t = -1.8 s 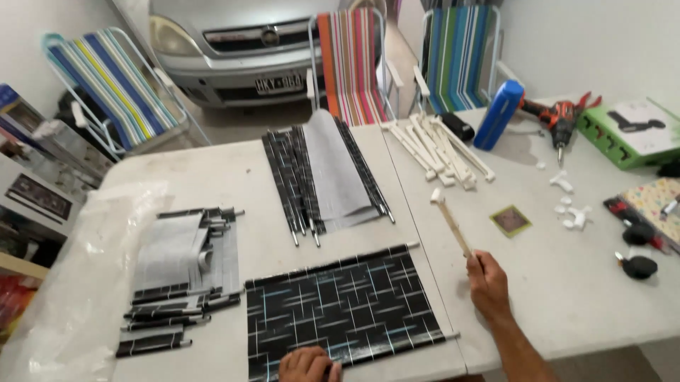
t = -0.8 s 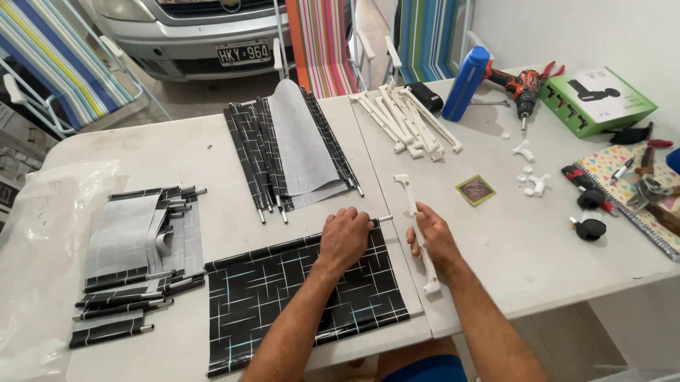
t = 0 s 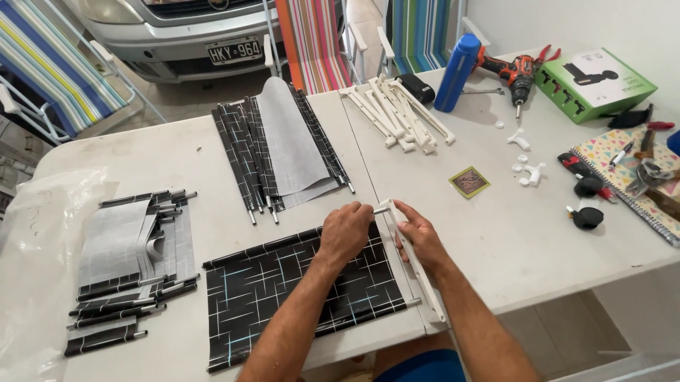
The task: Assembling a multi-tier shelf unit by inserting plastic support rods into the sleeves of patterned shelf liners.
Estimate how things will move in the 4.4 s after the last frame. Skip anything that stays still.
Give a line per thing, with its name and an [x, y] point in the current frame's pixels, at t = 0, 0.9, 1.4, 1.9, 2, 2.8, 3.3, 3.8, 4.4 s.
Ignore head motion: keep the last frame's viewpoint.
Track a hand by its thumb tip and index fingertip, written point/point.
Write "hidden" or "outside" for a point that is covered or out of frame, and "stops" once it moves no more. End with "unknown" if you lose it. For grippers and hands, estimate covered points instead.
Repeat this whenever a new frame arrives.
black patterned shelf liner with rods: [300, 291] [295, 297] [295, 287] [289, 278] [288, 280] [286, 279] [297, 283] [297, 180] [349, 189]
white plastic support bar: [413, 261] [409, 268] [405, 255] [399, 244] [401, 248] [398, 250] [404, 253] [368, 269] [349, 271]
left hand: [371, 213]/[368, 218] [367, 223]/[371, 228] [368, 216]/[366, 216] [394, 297]/[392, 298] [395, 303]/[392, 302] [403, 300]/[399, 293] [404, 334]/[402, 324] [300, 298]/[296, 293] [286, 275]/[282, 277]
right hand: [402, 225]/[394, 201] [394, 234]/[389, 207] [388, 240]/[390, 204] [405, 279]/[406, 255] [406, 277]/[405, 254] [400, 280]/[402, 256] [406, 285]/[410, 252] [406, 273]/[432, 229] [383, 243]/[388, 241]

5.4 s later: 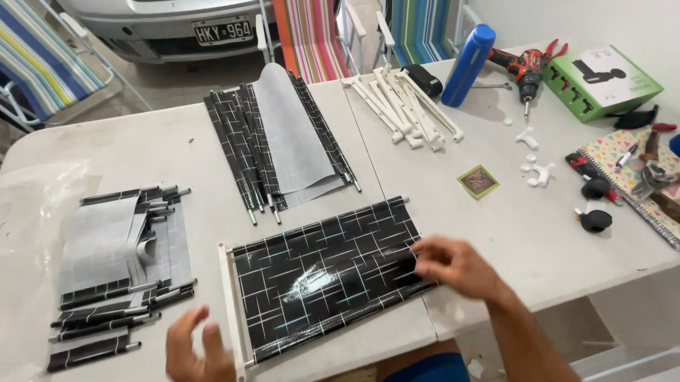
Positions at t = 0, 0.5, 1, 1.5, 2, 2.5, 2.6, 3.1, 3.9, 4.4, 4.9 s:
black patterned shelf liner with rods: [327, 276] [342, 262] [342, 262] [318, 282] [300, 291] [301, 296] [301, 296] [298, 293] [298, 290] [295, 292] [300, 294]
white plastic support bar: [232, 310] [245, 298] [245, 298] [209, 300] [184, 317] [183, 324] [183, 324] [184, 318] [183, 321] [177, 317] [184, 330]
white plastic support bar: hidden hidden [386, 126] [446, 211] [442, 221] [448, 242] [445, 252] [434, 265] [416, 272] [412, 275] [408, 269]
white plastic support bar: hidden hidden [380, 126] [441, 216] [433, 229] [467, 227] stops
right hand: [418, 269]/[409, 255] [379, 121]/[391, 114] [395, 145]/[402, 145] [460, 244]/[463, 236] [456, 251]/[468, 249] [452, 248]/[435, 246] [455, 244]/[434, 240] [427, 241]/[420, 225] [410, 236]/[402, 209] [403, 238]/[398, 210] [392, 236]/[387, 207]

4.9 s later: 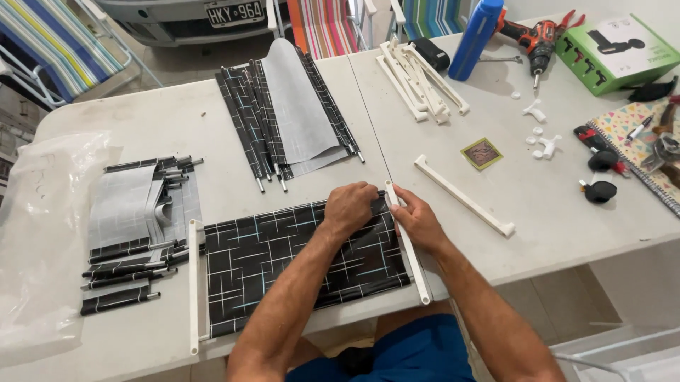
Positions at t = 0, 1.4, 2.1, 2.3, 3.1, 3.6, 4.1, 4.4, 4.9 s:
black patterned shelf liner with rods: [303, 262] [303, 235] [301, 238] [301, 237] [330, 238] [330, 232] [339, 228] [396, 170] [351, 106]
white plastic support bar: [194, 286] [202, 250] [202, 257] [201, 256] [213, 259] [202, 259] [197, 260] [243, 279] [125, 242]
white plastic support bar: [407, 242] [408, 222] [407, 223] [406, 223] [433, 215] [439, 204] [453, 187] [504, 67] outside
left hand: [368, 194]/[375, 201] [411, 266]/[412, 265] [411, 267]/[411, 268] [412, 265]/[411, 266] [227, 280]/[233, 303] [215, 295]/[234, 291] [224, 295]/[238, 296] [273, 287]/[268, 296] [138, 241]/[86, 213]
right hand: [392, 209]/[389, 182] [413, 235]/[411, 214] [412, 232]/[409, 213] [411, 229]/[409, 213] [442, 231]/[436, 214] [445, 212]/[432, 219] [452, 212]/[444, 204] [510, 120]/[524, 93] [516, 72]/[517, 67]

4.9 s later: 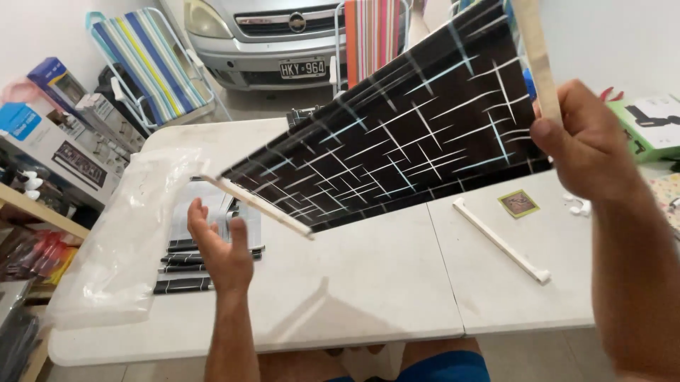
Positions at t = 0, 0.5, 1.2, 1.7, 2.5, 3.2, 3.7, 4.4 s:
black patterned shelf liner with rods: [409, 138] [373, 229] [403, 227] [392, 179] [396, 190] [395, 191] [394, 194] [390, 176]
white plastic support bar: [258, 205] [232, 246] [264, 265] [394, 258] [382, 237] [381, 234] [381, 235] [406, 251]
white plastic support bar: [539, 64] [505, 220] [532, 212] [410, 97] [430, 143] [430, 147] [431, 151] [363, 103]
left hand: [236, 222]/[198, 200] [218, 201]/[212, 178] [249, 226]/[262, 243] [339, 223]/[342, 231] [342, 247]/[339, 250] [342, 245]/[339, 250] [342, 244]/[339, 250] [342, 266]/[341, 269]
right hand: [536, 123]/[539, 121] [541, 156]/[517, 126] [547, 143]/[530, 166] [519, 139]/[559, 117] [423, 235]/[428, 243] [425, 236]/[429, 246] [424, 238]/[429, 247] [433, 244]/[426, 244]

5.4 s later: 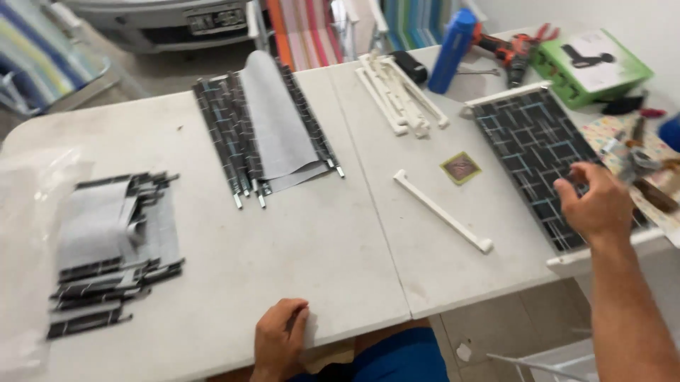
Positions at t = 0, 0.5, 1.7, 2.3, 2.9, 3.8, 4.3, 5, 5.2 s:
white plastic support bar: [442, 212] [442, 212] [442, 212] [436, 210] [432, 247] [430, 256] [414, 258] [405, 260] [398, 260]
black patterned shelf liner with rods: [283, 120] [264, 124] [336, 270] [308, 269] [310, 275] [300, 277] [299, 274] [297, 280] [296, 280]
left hand: [304, 309]/[307, 307] [303, 312]/[304, 311] [219, 286]/[204, 266] [263, 331]/[269, 321] [246, 256]/[199, 239] [366, 227]/[369, 215] [374, 212]/[372, 211] [364, 211]/[369, 216] [361, 213]/[367, 218]
right hand: [561, 181]/[574, 167] [251, 178]/[263, 173] outside/[295, 374] [434, 226]/[444, 210] [422, 229]/[421, 210] [422, 222]/[415, 203] [403, 215]/[394, 196] [393, 221]/[390, 196] [389, 221]/[388, 196]

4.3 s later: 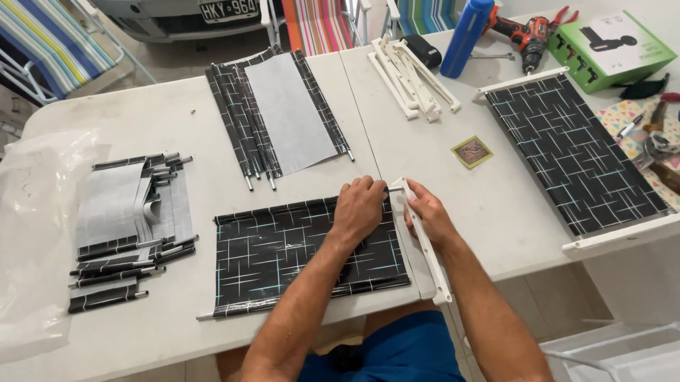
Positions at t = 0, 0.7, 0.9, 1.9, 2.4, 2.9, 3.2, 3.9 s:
white plastic support bar: [423, 241] [414, 242] [407, 243] [412, 242] [411, 231] [411, 231] [411, 231] [418, 228]
left hand: [383, 195]/[381, 194] [373, 194]/[378, 199] [370, 196]/[376, 201] [380, 194]/[383, 198] [210, 320]/[193, 306] [228, 336]/[214, 315] [251, 322]/[238, 310] [413, 279]/[413, 277]
right hand: [412, 198]/[404, 179] [402, 203]/[400, 179] [399, 203]/[397, 179] [403, 196]/[401, 185] [397, 213]/[406, 186] [303, 332]/[294, 299] [329, 306]/[322, 279] [422, 262]/[421, 232]

